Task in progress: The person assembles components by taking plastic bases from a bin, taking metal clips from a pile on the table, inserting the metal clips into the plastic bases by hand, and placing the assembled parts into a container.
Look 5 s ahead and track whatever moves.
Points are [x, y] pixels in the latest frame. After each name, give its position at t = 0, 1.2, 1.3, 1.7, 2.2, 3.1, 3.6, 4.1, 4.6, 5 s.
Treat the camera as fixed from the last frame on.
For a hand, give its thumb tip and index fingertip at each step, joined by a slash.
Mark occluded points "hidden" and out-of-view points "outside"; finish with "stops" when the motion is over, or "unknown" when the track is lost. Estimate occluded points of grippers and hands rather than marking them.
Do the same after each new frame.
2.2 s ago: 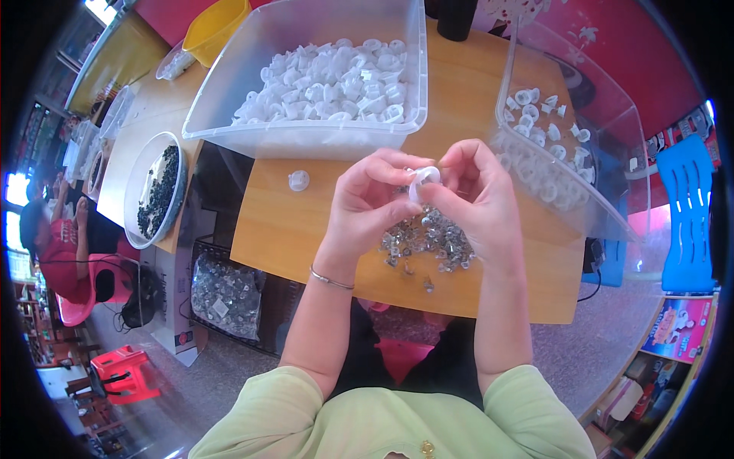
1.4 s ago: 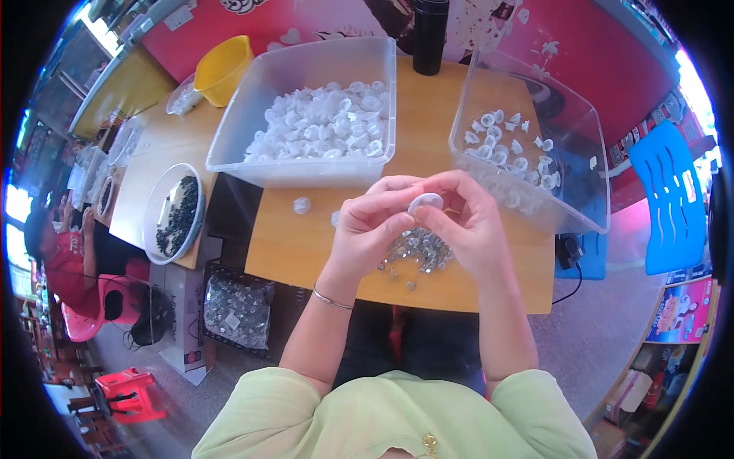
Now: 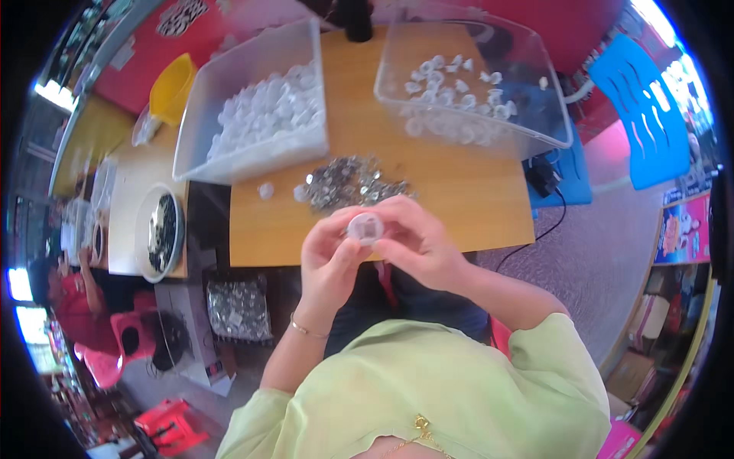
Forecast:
white plastic base with metal clip: [365, 228] [370, 222] [370, 222] [369, 226] [355, 216] [355, 224] [358, 225] [366, 223] stops
left hand: [357, 240]/[356, 214] [361, 231]/[364, 210] [361, 231]/[364, 211] [360, 233]/[366, 213] [348, 222]/[351, 205] [352, 228]/[347, 216] [354, 228]/[350, 219] [359, 232]/[355, 219] stops
right hand: [381, 243]/[368, 213] [385, 222]/[376, 209] [384, 223]/[375, 209] [380, 224]/[372, 212] [372, 228]/[361, 202] stops

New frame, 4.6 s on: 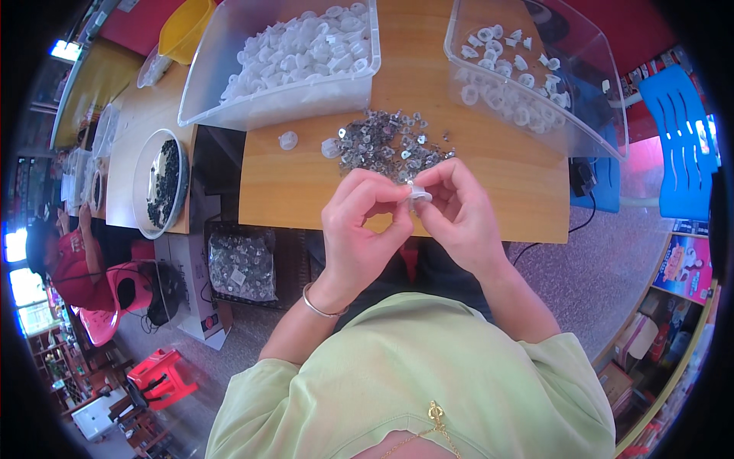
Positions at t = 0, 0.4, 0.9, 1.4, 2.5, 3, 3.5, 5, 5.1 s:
white plastic base with metal clip: [419, 194] [418, 195] [419, 194] [420, 192] [561, 67] hidden hidden hidden hidden
right hand: [419, 200]/[424, 182] [419, 200]/[424, 178] [419, 200]/[424, 178] [420, 199]/[423, 179] [569, 70]/[578, 51] [452, 138]/[449, 124] [447, 142]/[447, 133] [452, 146]/[454, 138] [451, 149]/[453, 137]

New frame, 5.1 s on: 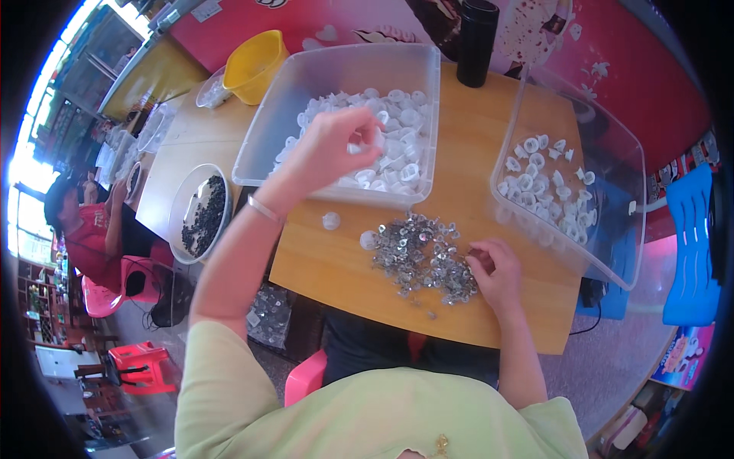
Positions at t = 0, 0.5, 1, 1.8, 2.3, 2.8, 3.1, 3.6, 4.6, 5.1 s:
white round plastic base: [374, 126] [330, 261] [326, 279] [336, 278] [388, 300] [395, 298] [402, 304] [408, 313] stops
small metal clip: hidden hidden [479, 241] [483, 243] [469, 258] [449, 278] [425, 292] [433, 306] [416, 319] [409, 320]
left hand: [379, 149]/[372, 137] [347, 265]/[331, 249] [340, 286]/[304, 253] [350, 287]/[320, 258] [379, 298]/[393, 274] [383, 297]/[404, 278] [381, 296]/[416, 283] [392, 312]/[407, 290] [396, 324]/[397, 296] [403, 329]/[400, 302]
right hand: [475, 256]/[479, 246] [474, 247]/[477, 242] [486, 236]/[488, 233] [482, 243]/[486, 230] [489, 248]/[489, 241] [456, 283]/[456, 265] [437, 301]/[435, 282] [436, 315]/[440, 299] [425, 323]/[427, 318] [418, 325]/[419, 318]

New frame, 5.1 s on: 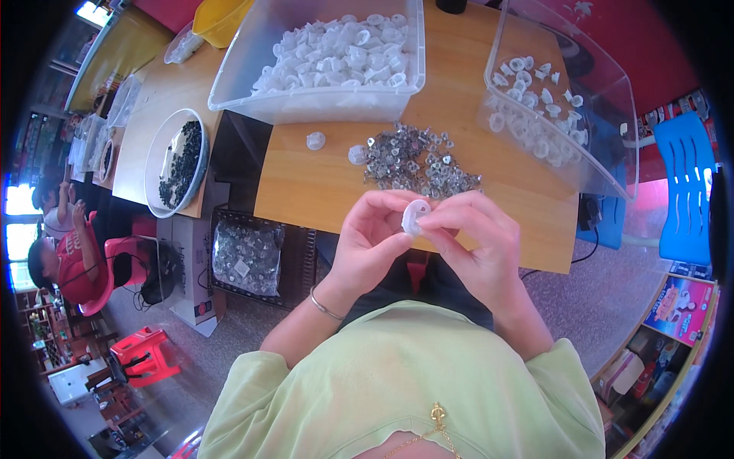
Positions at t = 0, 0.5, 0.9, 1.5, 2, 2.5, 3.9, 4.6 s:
left hand: [413, 236]/[406, 204] [416, 242]/[403, 214] [419, 245]/[410, 217] [420, 250]/[414, 222] [420, 246]/[412, 219] [422, 243]/[416, 213] [421, 241]/[410, 220] [420, 241]/[414, 224]
right hand: [429, 228]/[432, 216] [431, 230]/[431, 218] [433, 232]/[435, 221] [439, 234]/[446, 226] [438, 230]/[445, 224] [434, 230]/[446, 208] [426, 226]/[430, 220] [424, 221]/[438, 197]

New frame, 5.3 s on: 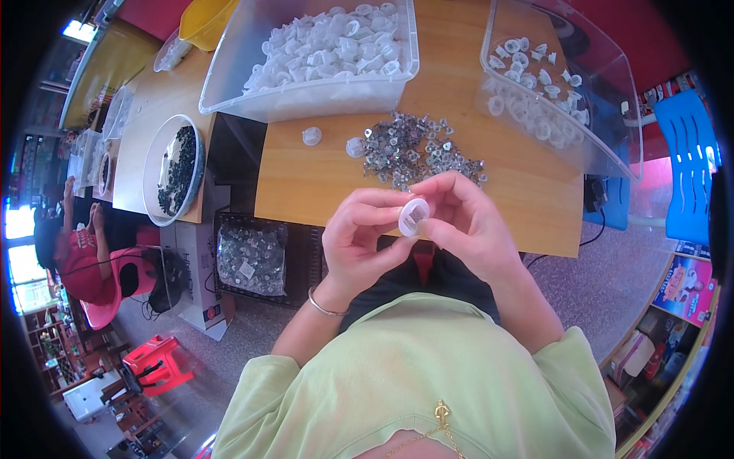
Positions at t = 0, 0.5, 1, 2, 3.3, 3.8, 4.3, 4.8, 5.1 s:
white round plastic base: [413, 217] [417, 218] [418, 220] [413, 206] [418, 196] [409, 199] stops
left hand: [415, 236]/[404, 211] [420, 237]/[406, 214] [420, 232]/[410, 218] [406, 218]/[406, 203] [406, 210]/[411, 191] [403, 202]/[403, 187] [404, 203]/[401, 188] [406, 207]/[401, 194] [405, 206]/[401, 195]
right hand: [425, 219]/[421, 189] [426, 221]/[422, 190] [424, 223]/[422, 193] [429, 213]/[437, 203] [423, 202]/[437, 195] [423, 202]/[434, 193] [426, 204]/[431, 193] stops

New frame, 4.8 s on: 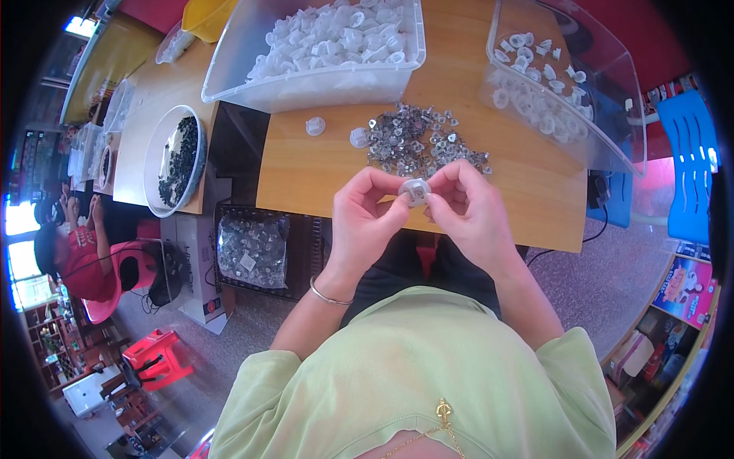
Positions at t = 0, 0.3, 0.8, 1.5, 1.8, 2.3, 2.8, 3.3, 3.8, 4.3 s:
right hand: [434, 194]/[438, 186] [434, 194]/[438, 186] [438, 193]/[440, 183] [428, 195]/[439, 184] [428, 194]/[439, 184] [428, 194]/[440, 184] [428, 194]/[440, 184] [427, 193]/[440, 185] [430, 194]/[433, 173] [436, 192]/[431, 170]

